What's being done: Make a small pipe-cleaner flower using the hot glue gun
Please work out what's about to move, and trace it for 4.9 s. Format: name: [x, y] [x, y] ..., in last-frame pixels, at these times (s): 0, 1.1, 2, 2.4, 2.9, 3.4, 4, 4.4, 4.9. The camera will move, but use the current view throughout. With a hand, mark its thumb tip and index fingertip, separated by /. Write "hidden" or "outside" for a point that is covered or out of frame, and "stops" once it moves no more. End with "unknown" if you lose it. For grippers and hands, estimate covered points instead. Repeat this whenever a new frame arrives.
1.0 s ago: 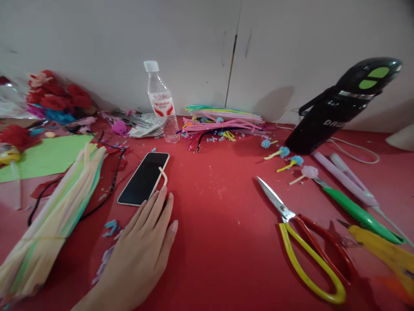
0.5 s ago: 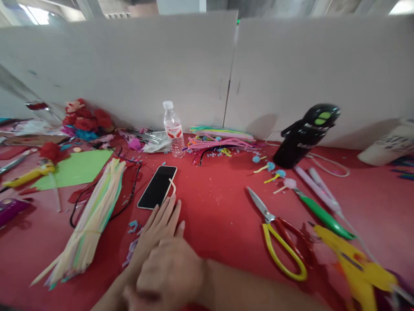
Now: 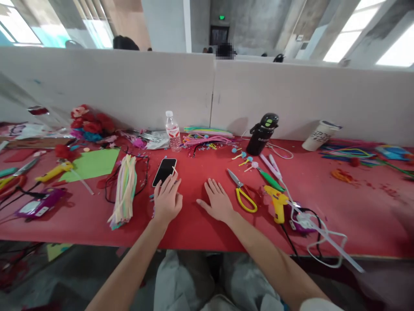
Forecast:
pale peach pipe cleaner: [174, 172] [174, 172] [193, 189] [203, 189] [221, 152] [224, 160] [222, 177] [221, 163] [220, 162]
left hand: [179, 193]/[183, 179] [155, 192]/[158, 184] [183, 218]/[182, 221] [195, 204]/[193, 207] [220, 162]/[220, 161] [219, 175]/[223, 163] [226, 171]/[226, 172] [219, 165]/[220, 166] [217, 165]/[218, 170]
right hand: [200, 200]/[206, 183] [209, 185]/[209, 186] [207, 190]/[206, 177] [216, 175]/[212, 169] [224, 163]/[218, 169] [236, 161]/[230, 163] [228, 164]/[223, 168] [228, 164]/[224, 168] [227, 168]/[225, 167]

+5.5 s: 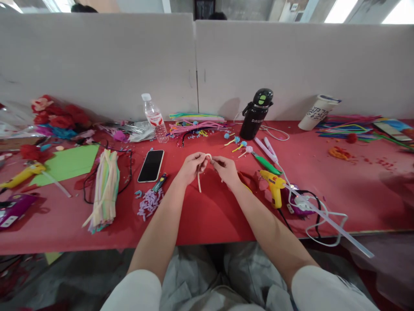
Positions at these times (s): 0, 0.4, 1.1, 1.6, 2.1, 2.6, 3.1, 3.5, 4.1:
right hand: [212, 160]/[209, 159] [212, 163]/[208, 164] [213, 162]/[210, 165] [204, 174]/[202, 176] [214, 159]/[209, 162] [214, 160]/[210, 165] [206, 167]/[204, 160] [209, 162]/[207, 161] [208, 164]/[205, 157]

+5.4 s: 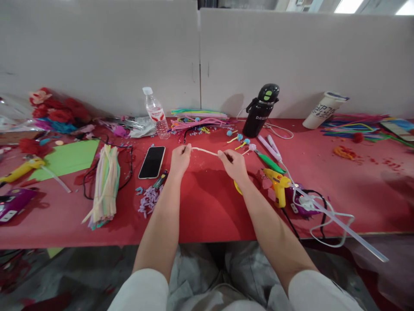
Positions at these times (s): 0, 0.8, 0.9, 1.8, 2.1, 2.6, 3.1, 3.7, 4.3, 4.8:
pale peach pipe cleaner: [204, 151] [210, 154] [214, 154] [211, 141] [219, 149] [227, 147] [232, 146] [216, 160] [225, 171] [215, 158]
left hand: [192, 145]/[193, 154] [209, 149]/[206, 159] [212, 151]/[207, 162] [213, 154]/[214, 156] [214, 160]/[216, 161] [217, 158]/[216, 162] [219, 157]/[213, 164] [221, 157]/[221, 164] [227, 180]/[223, 186] [220, 163]/[220, 167]
right hand: [221, 152]/[222, 160] [214, 158]/[211, 161] [220, 155]/[215, 152] [231, 148]/[239, 138] [220, 150]/[220, 153] [220, 151]/[223, 160] [223, 151]/[221, 155] [222, 151]/[218, 155] [233, 145]/[230, 147] [247, 138]/[233, 145]

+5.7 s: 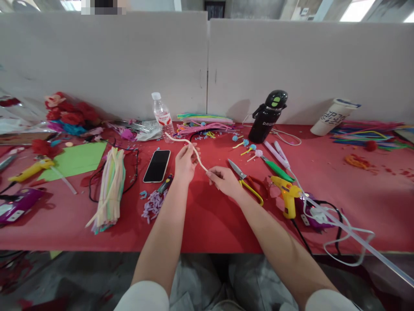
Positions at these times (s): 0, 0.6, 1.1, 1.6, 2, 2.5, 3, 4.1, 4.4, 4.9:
pale peach pipe cleaner: [191, 146] [204, 140] [215, 138] [229, 148] [217, 149] [214, 139] [204, 146] [210, 165] [213, 166] [213, 169]
left hand: [196, 145]/[196, 145] [212, 156]/[209, 151] [214, 160]/[213, 156] [219, 167]/[219, 169] [221, 165]/[220, 168] [220, 159]/[218, 162] [219, 161]/[216, 161] [212, 155]/[213, 161] [218, 162]/[218, 166] [220, 158]/[218, 165]
right hand: [208, 171]/[208, 177] [214, 169]/[215, 173] [216, 167]/[215, 169] [221, 164]/[219, 165] [221, 163]/[219, 163] [221, 163]/[218, 161] [220, 165]/[216, 161] [220, 164]/[218, 164] [223, 165]/[222, 158] [220, 161]/[218, 163]

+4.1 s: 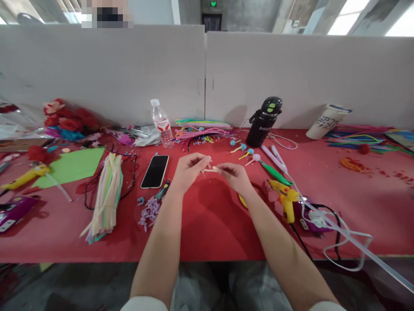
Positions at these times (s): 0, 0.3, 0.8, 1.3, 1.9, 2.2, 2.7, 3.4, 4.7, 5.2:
pale peach pipe cleaner: [209, 170] [212, 171] [211, 174] [221, 166] [216, 167] [214, 165] [212, 164] [212, 164] [220, 169] [219, 167]
left hand: [210, 160]/[212, 166] [217, 167]/[216, 171] [218, 163]/[216, 170] [219, 171]/[216, 177] [222, 169]/[221, 175] [219, 167]/[217, 170] [217, 161]/[213, 164] [216, 165]/[215, 163] [221, 172]/[221, 173] [220, 169]/[220, 169]

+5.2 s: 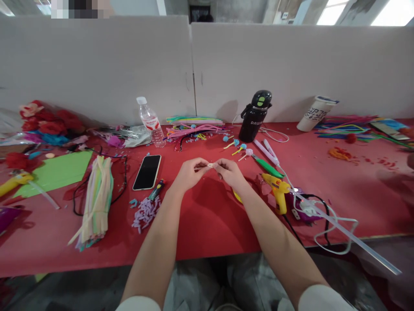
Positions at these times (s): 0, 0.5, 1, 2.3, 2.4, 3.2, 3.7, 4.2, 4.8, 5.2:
pale peach pipe cleaner: [211, 165] [210, 169] [210, 169] [208, 161] [207, 161] [207, 179] [201, 173] stops
left hand: [211, 167]/[211, 167] [211, 169]/[211, 173] [212, 170]/[209, 173] [211, 161]/[210, 166] [211, 161]/[209, 164] [208, 176]/[203, 184] [201, 173]/[199, 180] [201, 177]/[201, 183] [201, 178]/[200, 185] [200, 177]/[201, 180]
right hand: [212, 164]/[215, 169] [211, 168]/[213, 172] [211, 168]/[213, 172] [210, 165]/[213, 170] [211, 164]/[213, 170] [207, 177]/[211, 180] [203, 177]/[199, 172] [205, 179]/[200, 179] [203, 180]/[201, 180] [204, 176]/[206, 182]

